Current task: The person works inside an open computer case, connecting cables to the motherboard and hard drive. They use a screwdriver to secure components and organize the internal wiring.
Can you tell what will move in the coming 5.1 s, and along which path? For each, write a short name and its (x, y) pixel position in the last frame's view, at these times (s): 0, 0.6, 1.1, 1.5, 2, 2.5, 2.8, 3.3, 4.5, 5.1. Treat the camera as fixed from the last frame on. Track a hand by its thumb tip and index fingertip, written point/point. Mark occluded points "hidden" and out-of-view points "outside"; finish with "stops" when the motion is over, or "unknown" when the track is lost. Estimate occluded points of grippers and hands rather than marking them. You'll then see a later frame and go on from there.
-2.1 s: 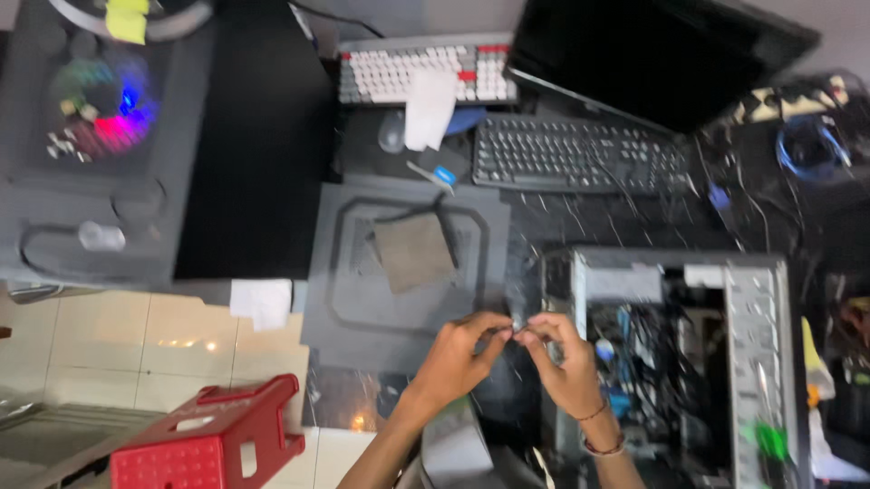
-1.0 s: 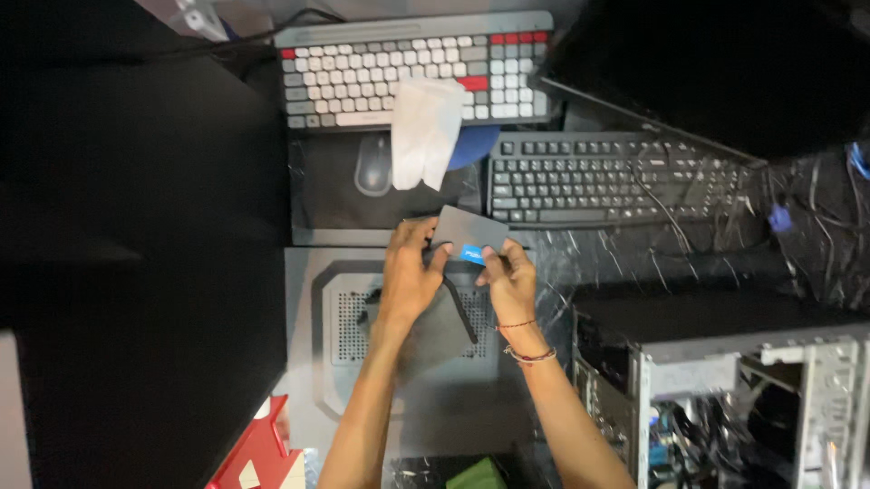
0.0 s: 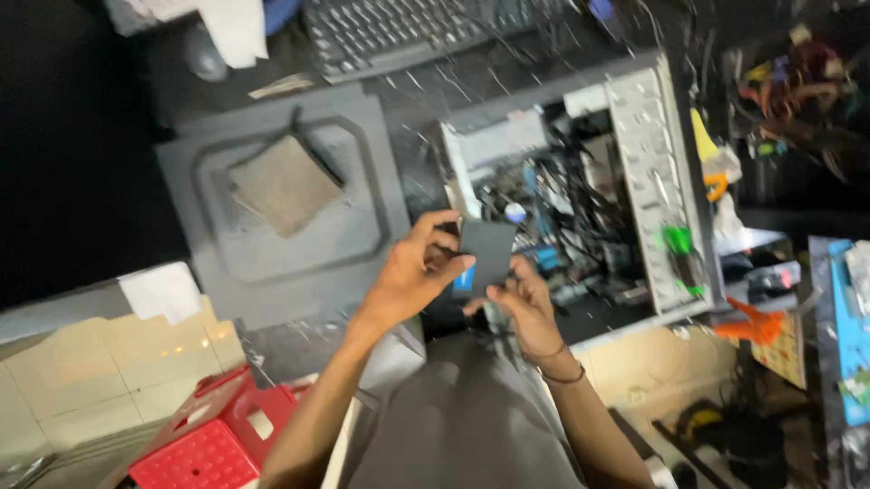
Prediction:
dark Crucial SSD with blue label: (484, 257) (573, 257) (586, 259) (574, 274) (562, 289) (574, 278) (557, 251) (572, 290) (583, 288) (580, 288)
left hand: (465, 263)/(456, 221) (679, 295)/(666, 243) (671, 304)/(674, 246) (650, 321)/(656, 283) (613, 315)/(639, 296) (647, 292)/(670, 266) (598, 268)/(608, 257) (597, 297)/(615, 289) (642, 271)/(650, 263) (646, 269)/(654, 260)
right hand: (485, 283)/(490, 264) (653, 275)/(647, 251) (692, 288)/(683, 263) (678, 310)/(677, 270) (667, 315)/(669, 293) (660, 282)/(654, 267) (735, 250)/(734, 235) (690, 261)/(705, 240) (692, 260)/(710, 238) (687, 267)/(709, 237)

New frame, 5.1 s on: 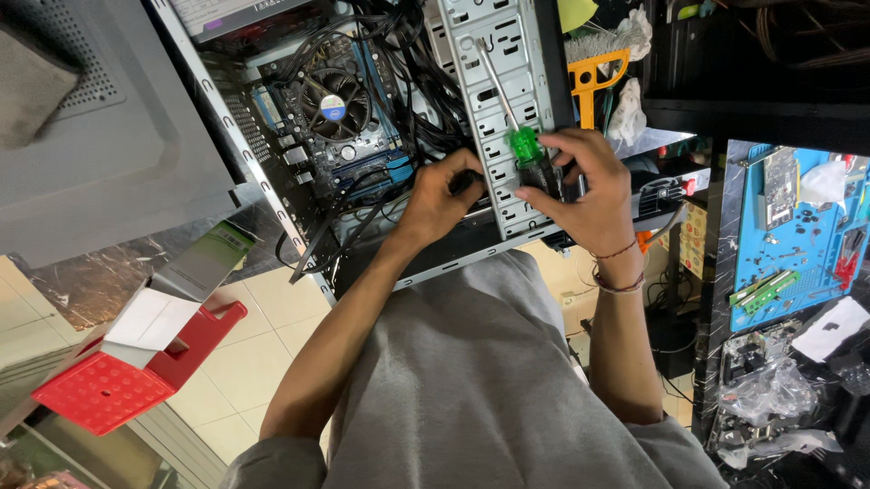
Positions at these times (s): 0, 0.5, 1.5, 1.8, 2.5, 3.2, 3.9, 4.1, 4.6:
green and black screwdriver: (525, 145) (528, 142) (533, 142) (535, 144) (534, 146) (575, 133) (582, 129) stops
right hand: (519, 182)/(544, 140) (526, 179)/(546, 139) (525, 178)/(547, 135) (526, 179)/(548, 137) (528, 184)/(545, 142) (595, 164)/(593, 139) stops

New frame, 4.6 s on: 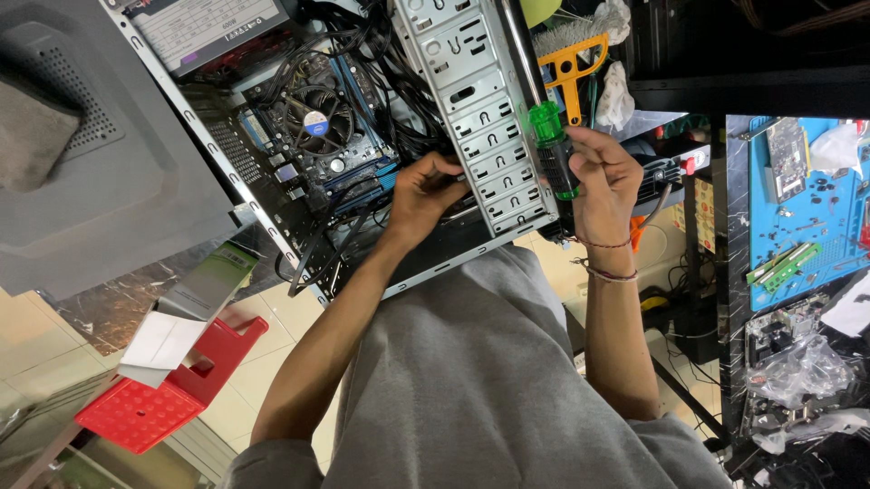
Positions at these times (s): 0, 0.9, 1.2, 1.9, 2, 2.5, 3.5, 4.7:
dark Crucial SSD with blue label: (461, 202) (457, 203) (457, 202) (460, 202) (460, 202) (458, 201) (458, 200) (616, 199)
green and black screwdriver: (545, 122) (510, 104) (488, 84) (487, 61) stops
left hand: (471, 186)/(464, 172) (468, 182)/(460, 169) (467, 183)/(458, 169) (467, 185)/(458, 171) (468, 185)/(459, 172) (468, 185)/(459, 170) (465, 180)/(456, 169) (623, 177)/(622, 138)
right hand: (572, 158)/(570, 128) (528, 141)/(533, 118) (492, 124)/(499, 107) (556, 142)/(547, 143) (566, 144)/(556, 142) (523, 168)/(541, 161) (560, 168)/(563, 149) (664, 220)/(648, 210)

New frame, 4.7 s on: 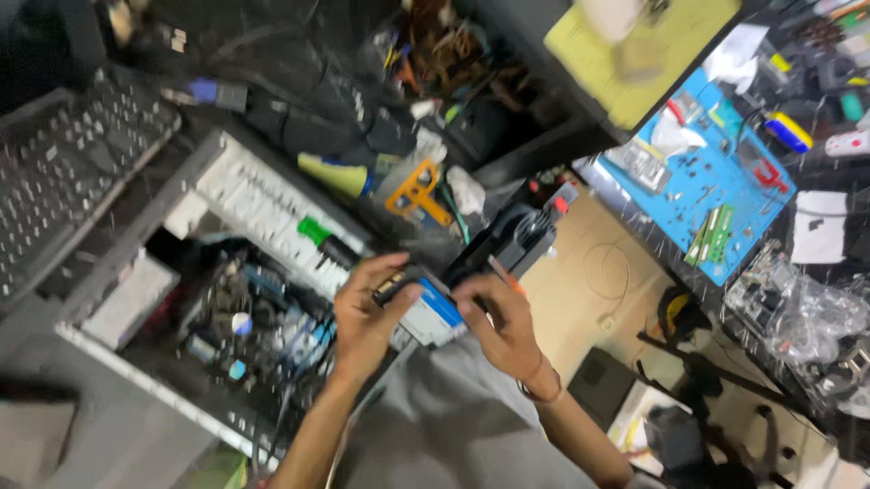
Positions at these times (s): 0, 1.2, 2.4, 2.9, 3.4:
dark Crucial SSD with blue label: (426, 307) (597, 166) (599, 166) (642, 119) (633, 124)
small clear plastic box: (612, 19) (640, 18) stops
left hand: (420, 292)/(408, 266) (582, 133)/(575, 126) (582, 133)/(572, 124) (610, 92)/(603, 84) (603, 95)/(595, 85)
right hand: (464, 306)/(457, 301) (666, 13)/outside (674, 14)/outside (669, 22)/(665, 5) (671, 18)/outside

